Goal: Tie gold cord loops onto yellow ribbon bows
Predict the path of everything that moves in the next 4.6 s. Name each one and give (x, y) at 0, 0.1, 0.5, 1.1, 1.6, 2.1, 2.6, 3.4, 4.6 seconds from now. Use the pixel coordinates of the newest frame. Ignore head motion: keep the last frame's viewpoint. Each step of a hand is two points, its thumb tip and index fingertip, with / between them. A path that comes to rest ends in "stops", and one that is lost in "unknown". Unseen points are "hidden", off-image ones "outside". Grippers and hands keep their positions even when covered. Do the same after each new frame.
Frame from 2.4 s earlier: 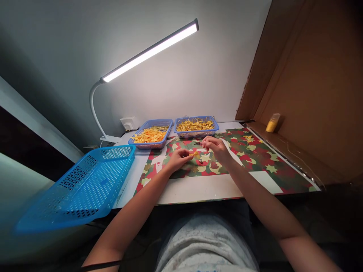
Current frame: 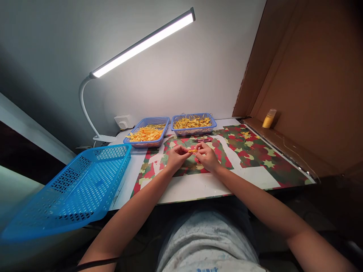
right hand: (195, 153)/(199, 161) (195, 154)/(199, 162) (194, 155)/(197, 164) (194, 156)/(195, 163) (195, 156)/(193, 161) (194, 154)/(193, 158) (194, 155)/(191, 160) (193, 156)/(193, 159) (195, 153)/(196, 158)

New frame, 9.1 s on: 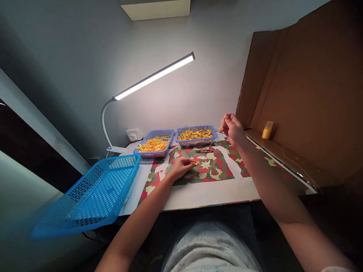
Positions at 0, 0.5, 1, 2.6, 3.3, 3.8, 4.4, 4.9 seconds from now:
yellow ribbon bow with bell: (193, 163) (198, 184) (196, 187) (202, 190) (202, 191) (200, 189) (198, 187) (198, 187)
thin gold cord: hidden (205, 161) (195, 166) (197, 167) stops
left hand: (195, 165)/(196, 164) (197, 178)/(198, 176) (201, 188)/(200, 182) (203, 192)/(204, 194) (201, 192)/(202, 199) (201, 189)/(204, 191) (180, 160)/(179, 151) (185, 153)/(186, 159)
right hand: (223, 114)/(226, 120) (211, 133)/(215, 135) (200, 140)/(198, 143) (189, 144)/(190, 143) (189, 147)/(192, 146) (188, 148)/(190, 146) (183, 149)/(184, 148) (199, 153)/(196, 157)

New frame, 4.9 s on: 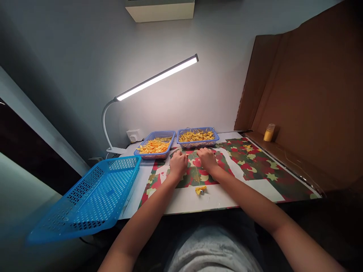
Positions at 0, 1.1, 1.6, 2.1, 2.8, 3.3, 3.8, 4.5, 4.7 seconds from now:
left hand: (186, 156)/(187, 161) (192, 158)/(192, 158) (191, 158)/(192, 157) (191, 158)/(192, 160) (192, 156)/(194, 154) (194, 159)/(193, 157) (193, 159)/(193, 158) (195, 163)/(194, 157) (195, 162)/(194, 158)
right hand: (201, 155)/(198, 159) (193, 158)/(194, 160) (190, 160)/(193, 160) (192, 158)/(198, 159) (193, 158)/(197, 158) (193, 156)/(198, 157) stops

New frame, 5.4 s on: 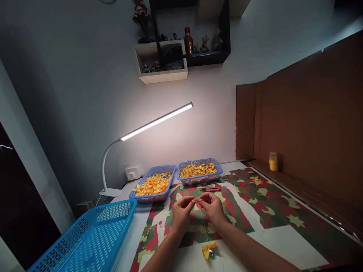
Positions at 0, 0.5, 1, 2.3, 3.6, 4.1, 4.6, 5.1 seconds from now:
left hand: (197, 199)/(195, 198) (197, 202)/(197, 202) (197, 203)/(197, 205) (197, 205)/(196, 206) (208, 248)/(209, 252) (210, 252)/(211, 257) (213, 254)/(213, 262) (211, 254)/(210, 256)
right hand: (195, 198)/(201, 199) (196, 197)/(201, 200) (198, 202)/(199, 202) (199, 201)/(199, 206) (213, 243)/(213, 253) (214, 251)/(212, 257) (217, 254)/(216, 260) (219, 248)/(223, 258)

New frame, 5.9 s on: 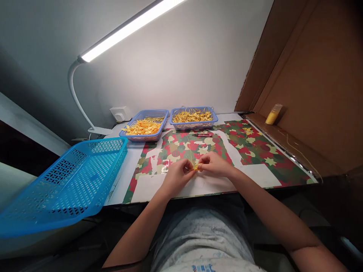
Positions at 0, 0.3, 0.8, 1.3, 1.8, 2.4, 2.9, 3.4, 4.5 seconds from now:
yellow ribbon bow with bell: (196, 166) (196, 148) (192, 152) (192, 153) (194, 153) (194, 151) (195, 153) (192, 150) (192, 156)
left hand: (195, 170)/(192, 171) (197, 150)/(192, 153) (195, 148)/(194, 150) (198, 149)/(194, 153) (197, 149)/(192, 154) (195, 152)/(193, 153) (194, 151)/(193, 152) (196, 151)/(191, 153) (188, 156)/(186, 159)
right hand: (199, 166)/(201, 170) (197, 147)/(199, 151) (196, 148)/(198, 152) (194, 150)/(199, 154) (196, 153)/(199, 156) (196, 150)/(200, 154) (193, 150)/(196, 155) (193, 150)/(196, 154) (199, 153)/(205, 156)

